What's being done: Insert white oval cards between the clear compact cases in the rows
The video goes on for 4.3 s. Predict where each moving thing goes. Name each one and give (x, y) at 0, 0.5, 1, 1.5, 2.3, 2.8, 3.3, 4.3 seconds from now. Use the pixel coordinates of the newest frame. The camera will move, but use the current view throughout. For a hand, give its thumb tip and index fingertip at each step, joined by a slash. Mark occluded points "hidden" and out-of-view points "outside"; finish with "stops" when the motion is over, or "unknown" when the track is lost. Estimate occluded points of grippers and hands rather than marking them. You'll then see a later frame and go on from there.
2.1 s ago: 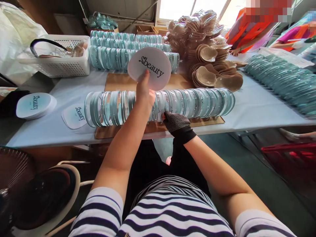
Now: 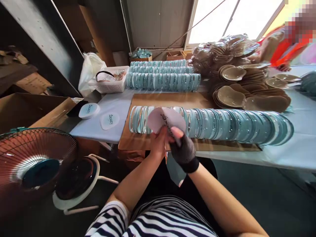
white oval beauty cards: (160, 120) (158, 82) (166, 85) (174, 90) (172, 91) (172, 89) (179, 91) (165, 121)
white oval beauty card: (174, 122) (196, 126) (210, 128) (190, 134) (180, 125) (177, 130) hidden hidden
left hand: (167, 127)/(166, 129) (150, 82)/(153, 82) (163, 86)/(166, 87) (169, 90)/(172, 89) (167, 90)/(171, 90) (166, 90)/(169, 89) (170, 89)/(174, 87) (162, 112)/(164, 110)
right hand: (173, 136)/(170, 128) (205, 133)/(213, 123) (215, 135)/(226, 121) (196, 136)/(198, 121) (185, 125)/(189, 123) (178, 129)/(178, 128) (192, 102)/(192, 97) (167, 125)/(173, 113)

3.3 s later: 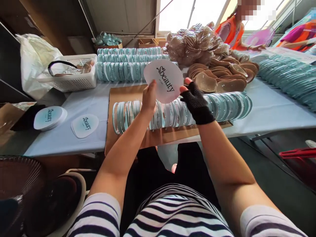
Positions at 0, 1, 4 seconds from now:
white oval beauty cards: (164, 80) (153, 115) hidden
thin stack of white oval cards: (85, 125) (85, 125) (142, 130)
left hand: (155, 79)/(158, 76) (149, 105)/(150, 102) (141, 133)/(133, 129)
right hand: (179, 91)/(177, 85) (157, 118)/(160, 105) (158, 141)/(165, 117)

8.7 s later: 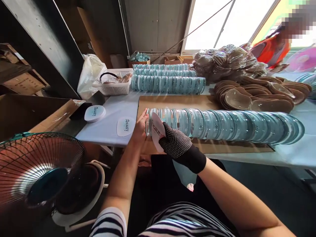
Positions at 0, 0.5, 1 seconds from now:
white oval beauty card: (157, 132) (155, 125) hidden
right hand: (161, 135)/(155, 122) (153, 124)/(157, 115) (151, 128)/(151, 129)

